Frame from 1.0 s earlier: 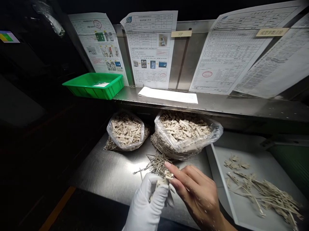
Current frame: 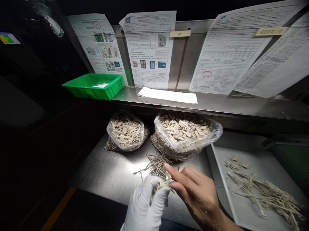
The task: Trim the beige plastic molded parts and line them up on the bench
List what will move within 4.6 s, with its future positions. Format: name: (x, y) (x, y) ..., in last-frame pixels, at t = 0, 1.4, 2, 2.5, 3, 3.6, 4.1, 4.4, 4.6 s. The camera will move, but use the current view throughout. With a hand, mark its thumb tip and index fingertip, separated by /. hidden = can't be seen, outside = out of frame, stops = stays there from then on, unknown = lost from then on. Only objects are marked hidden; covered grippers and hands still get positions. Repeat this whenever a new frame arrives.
beige plastic molded parts: (163, 185) (160, 182) (159, 186) (158, 187) (159, 192) (159, 187) (157, 187) (156, 188) (153, 198)
white-handled trimming knife: hidden (177, 184) (184, 186) (182, 186) (182, 188) (179, 188) (212, 171) (184, 177) (181, 185)
left hand: (167, 183)/(165, 200) (159, 178)/(162, 191) (160, 185)/(161, 199) (158, 186)/(160, 196) (160, 194)/(163, 197) (160, 186)/(161, 203) (161, 183)/(161, 197) (159, 185)/(160, 201) (150, 177)/(165, 208)
right hand: (173, 184)/(166, 163) (174, 184)/(162, 174) (170, 182)/(178, 184) (171, 188)/(178, 187) (168, 188)/(176, 190) (170, 188)/(175, 190) (191, 183)/(175, 180) (167, 181)/(165, 169) (159, 190)/(157, 186)

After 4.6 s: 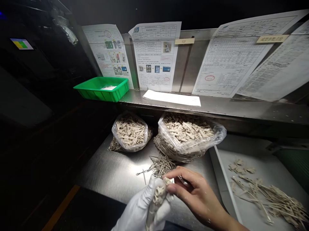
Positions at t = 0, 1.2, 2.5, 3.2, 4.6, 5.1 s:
beige plastic molded parts: (160, 193) (155, 186) (159, 182) (159, 186) (162, 186) (165, 183)
white-handled trimming knife: (186, 182) (213, 193) (181, 175) (225, 171) (199, 177) (188, 181)
left hand: (157, 174)/(170, 204) (159, 184)/(159, 188) (165, 178)/(167, 179) (164, 187)/(169, 189) (158, 187)/(168, 179) (165, 180)/(176, 189)
right hand: (165, 186)/(163, 183) (169, 189)/(161, 172) (172, 175)/(170, 177) (179, 179)/(180, 183) (176, 180)/(176, 185) (171, 178)/(175, 186)

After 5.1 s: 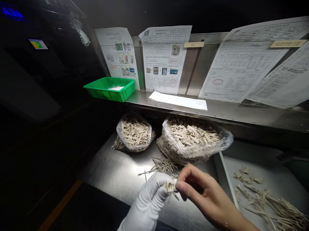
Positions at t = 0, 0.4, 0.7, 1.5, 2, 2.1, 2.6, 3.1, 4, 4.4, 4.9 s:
beige plastic molded parts: (169, 187) (169, 180) (169, 181) (154, 153) (162, 165) (162, 165) (150, 168) (169, 188) (169, 175) (167, 173) (175, 181)
white-handled trimming knife: (193, 187) (201, 178) (207, 182) (227, 179) (228, 160) (228, 159) (200, 161) (184, 190) (214, 190) (214, 184) hidden
left hand: (169, 184)/(180, 194) (164, 181)/(173, 175) (167, 183)/(177, 179) (152, 155)/(155, 150) (159, 167)/(166, 160) (159, 166)/(165, 161) (147, 161)/(153, 157) (170, 169)/(173, 158) (172, 174)/(173, 168) (170, 174)/(173, 166) (176, 175)/(181, 196)
right hand: (176, 183)/(179, 191) (186, 176)/(187, 176) (191, 195)/(180, 196) (184, 170)/(178, 160) (182, 163)/(182, 172) (181, 163)/(183, 173) (184, 161)/(190, 163) (165, 191)/(167, 188) (176, 186)/(168, 166) (174, 186)/(168, 166) (183, 181)/(172, 163)

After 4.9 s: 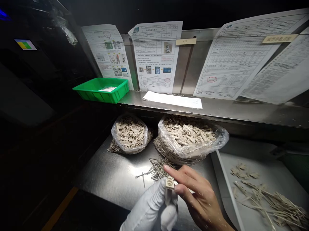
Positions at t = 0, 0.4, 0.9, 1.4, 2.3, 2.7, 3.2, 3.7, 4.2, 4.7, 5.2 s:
beige plastic molded parts: (169, 187) (170, 188) (171, 180) (164, 188) (164, 188) (165, 197) (155, 186) (155, 191) (156, 194) (152, 193) (157, 191)
white-handled trimming knife: hidden hidden hidden hidden hidden hidden hidden (228, 168) (227, 176) (190, 187) (195, 184)
left hand: (171, 180)/(176, 202) (174, 187)/(181, 194) (170, 179)/(172, 191) (168, 189)/(165, 201) (166, 185)/(166, 204) (166, 193)/(166, 215) (160, 182)/(162, 187) (159, 193)/(161, 186) (153, 195)/(156, 185) (154, 193)/(158, 184) (155, 190)/(161, 182)
right hand: (177, 187)/(165, 168) (176, 186)/(165, 170) (176, 181)/(168, 164) (175, 187)/(168, 168) (175, 190)/(165, 170) (173, 192)/(164, 169) (182, 179)/(166, 167) (176, 184)/(181, 203) (171, 181)/(186, 197) (169, 181)/(172, 185) (173, 184)/(173, 189)

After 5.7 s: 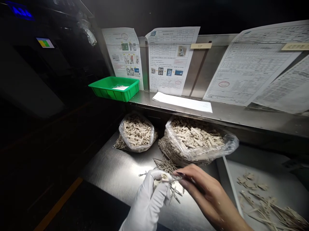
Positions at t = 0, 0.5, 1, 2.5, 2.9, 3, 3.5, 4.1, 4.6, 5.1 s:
beige plastic molded parts: (164, 179) (165, 184) (164, 187) (166, 189) (168, 184) (169, 184) (172, 191) (162, 187) (161, 190) (162, 196)
white-handled trimming knife: (189, 179) (192, 193) (192, 194) (194, 191) (188, 189) (194, 185) (195, 183) hidden hidden hidden
left hand: (166, 177)/(171, 182) (166, 181)/(169, 188) (165, 186)/(169, 195) (169, 188)/(170, 199) (168, 182)/(173, 190) (167, 182)/(172, 189) (173, 184)/(174, 200) (170, 185)/(167, 189) (169, 188)/(167, 194) (168, 195)/(167, 202)
right hand: (182, 181)/(174, 175) (179, 191)/(172, 177) (177, 189)/(181, 191) (175, 188)/(183, 191) (176, 186)/(178, 187) (178, 181)/(179, 190) (179, 182)/(178, 179) (176, 191)/(169, 169) (177, 196)/(168, 175) (175, 201)/(166, 177)

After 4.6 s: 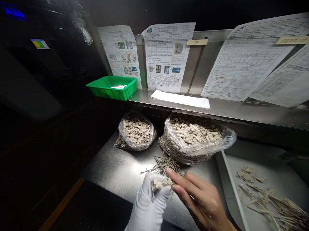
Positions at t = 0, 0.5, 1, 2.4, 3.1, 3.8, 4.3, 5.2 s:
beige plastic molded parts: (162, 184) (163, 189) (165, 186) (171, 182) (167, 176) (164, 182) (163, 184) (164, 185)
white-handled trimming knife: hidden hidden (192, 177) (202, 177) (200, 170) (239, 175) (245, 183) (248, 185)
left hand: (169, 181)/(168, 187) (168, 187)/(167, 195) (169, 185)/(170, 187) (168, 183)/(175, 183) (172, 175)/(172, 177) (171, 180)/(168, 187) (173, 182)/(168, 190) (175, 183)/(167, 191)
right hand: (177, 188)/(168, 169) (176, 193)/(166, 171) (179, 176)/(177, 184) (181, 180)/(183, 181) (186, 165)/(186, 170) (202, 186)/(177, 177) (197, 188)/(178, 185) (199, 188)/(181, 183)

